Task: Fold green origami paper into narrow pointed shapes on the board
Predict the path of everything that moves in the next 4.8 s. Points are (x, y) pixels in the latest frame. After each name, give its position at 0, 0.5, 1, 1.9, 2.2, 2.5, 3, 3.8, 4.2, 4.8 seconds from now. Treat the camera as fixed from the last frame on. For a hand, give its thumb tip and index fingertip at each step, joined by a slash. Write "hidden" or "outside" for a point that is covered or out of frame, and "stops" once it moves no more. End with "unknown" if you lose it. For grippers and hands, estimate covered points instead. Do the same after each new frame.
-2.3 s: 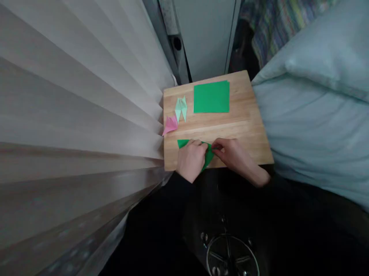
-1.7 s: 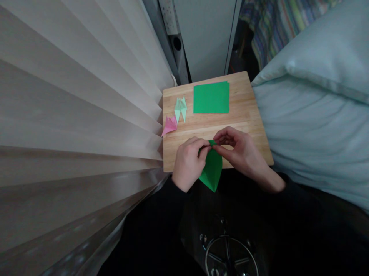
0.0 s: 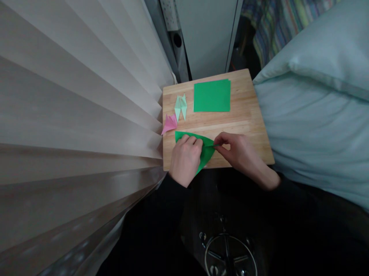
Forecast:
creased green origami paper: (203, 152) (203, 151) (204, 150) (204, 140) (208, 148) (204, 149) (203, 148) (207, 152) (203, 152) (202, 157)
left hand: (198, 147)/(200, 150) (201, 145)/(203, 151) (202, 147)/(203, 151) (207, 147)/(211, 152) (206, 146)/(208, 151) (199, 144)/(202, 149) (197, 145)/(199, 147) (202, 148)/(203, 153) (199, 147)/(200, 154) (206, 150)/(206, 151)
right hand: (215, 146)/(214, 147) (216, 145)/(217, 149) (217, 145)/(216, 147) (215, 149)/(212, 151) (215, 147)/(214, 151) (216, 146)/(217, 149) (216, 146)/(217, 149) (213, 148)/(213, 151) (215, 146)/(217, 149) (214, 145)/(212, 131)

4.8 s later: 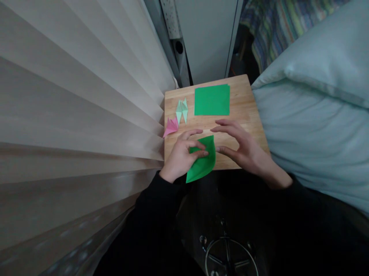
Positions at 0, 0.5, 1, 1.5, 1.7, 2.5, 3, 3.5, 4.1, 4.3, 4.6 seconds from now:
creased green origami paper: (202, 159) (206, 157) (213, 150) (215, 156) (217, 155) (211, 158) (217, 156) (215, 150) (205, 148) (204, 151) (206, 156)
left hand: (206, 152)/(206, 153) (218, 154)/(217, 155) (213, 151)/(209, 137) (209, 147)/(209, 143) (208, 151)/(208, 145) (209, 152)/(203, 158) (215, 152)/(212, 148) (199, 130)/(208, 135) (194, 134)/(197, 135) (191, 132)/(198, 136) (200, 132)/(203, 138)
right hand: (214, 147)/(212, 133) (214, 151)/(218, 144) (221, 132)/(231, 137) (220, 137)/(229, 137) (220, 138)/(227, 137) (216, 151)/(215, 148) (225, 136)/(231, 136) (220, 139)/(222, 143) (214, 149)/(203, 136) (215, 154)/(200, 139) (212, 157)/(197, 141)

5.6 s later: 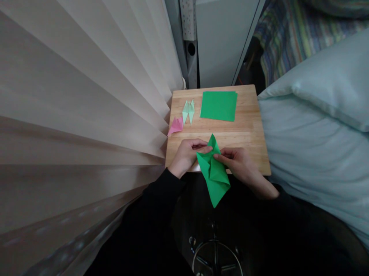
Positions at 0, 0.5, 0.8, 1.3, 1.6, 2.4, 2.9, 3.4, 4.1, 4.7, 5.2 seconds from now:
creased green origami paper: (213, 171) (212, 174) (213, 176) (214, 178) (215, 179) (211, 178) (216, 186) (218, 182) (218, 189) (213, 177) (214, 176)
left hand: (218, 149)/(211, 148) (218, 150)/(213, 154) (219, 150)/(214, 154) (220, 150)/(215, 154) (221, 151)/(216, 154) (220, 148)/(216, 154) (219, 153)/(215, 154) (218, 152)/(216, 154) (217, 150)/(215, 152) (219, 150)/(215, 151) (223, 153)/(216, 155)

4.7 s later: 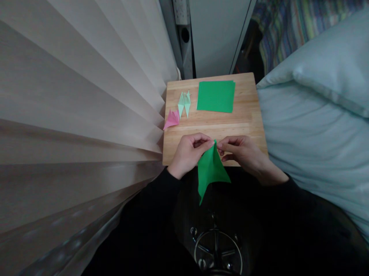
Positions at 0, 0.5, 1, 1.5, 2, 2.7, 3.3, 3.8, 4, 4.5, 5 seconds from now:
creased green origami paper: (211, 170) (212, 169) (214, 171) (217, 172) (212, 173) (211, 173) (212, 174) (209, 176) stops
left hand: (217, 142)/(213, 144) (221, 146)/(214, 148) (217, 150)/(214, 150) (218, 150)/(215, 150) (220, 146)/(216, 152) (219, 149)/(219, 156) (219, 150)/(218, 157) (219, 153)/(215, 161) stops
right hand: (216, 145)/(220, 152) (214, 149)/(220, 153) (216, 148)/(222, 156) (212, 146)/(222, 155) (210, 150)/(223, 157) (214, 146)/(218, 148) (214, 146)/(217, 148) (213, 149)/(218, 148) (214, 149)/(221, 149) (220, 137)/(222, 142) (216, 142)/(220, 148)

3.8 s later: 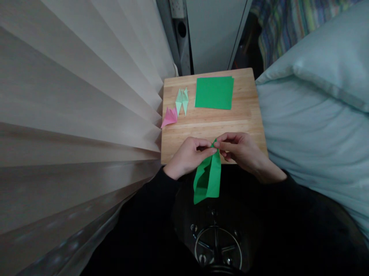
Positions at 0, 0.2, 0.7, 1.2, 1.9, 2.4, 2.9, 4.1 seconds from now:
creased green origami paper: (208, 174) (208, 175) (209, 175) (207, 175) (223, 167) (217, 166) (217, 167) (223, 170)
left hand: (218, 150)/(214, 159) (218, 152)/(215, 160) (218, 150)/(213, 159) (218, 151)/(213, 160) (217, 143)/(208, 148) (207, 135)/(203, 139) (204, 132)/(204, 138) (214, 143)/(206, 148)
right hand: (212, 147)/(217, 146) (212, 146)/(220, 147) (218, 134)/(221, 140) (214, 139)/(219, 146) (210, 144)/(213, 149) (211, 146)/(213, 150) stops

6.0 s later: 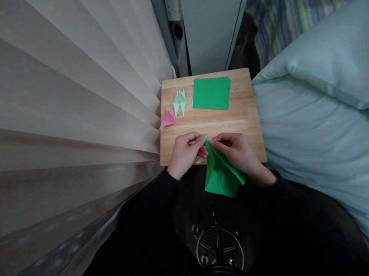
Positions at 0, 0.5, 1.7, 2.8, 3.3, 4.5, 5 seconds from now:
creased green origami paper: (222, 171) (223, 169) (220, 168) (216, 163) (214, 165) (218, 169) (213, 166)
left hand: (212, 134)/(207, 144) (215, 137)/(208, 140) (215, 138)/(207, 146) (212, 144)/(208, 147) (214, 143)/(209, 147) (214, 138)/(209, 146) (208, 134)/(205, 142)

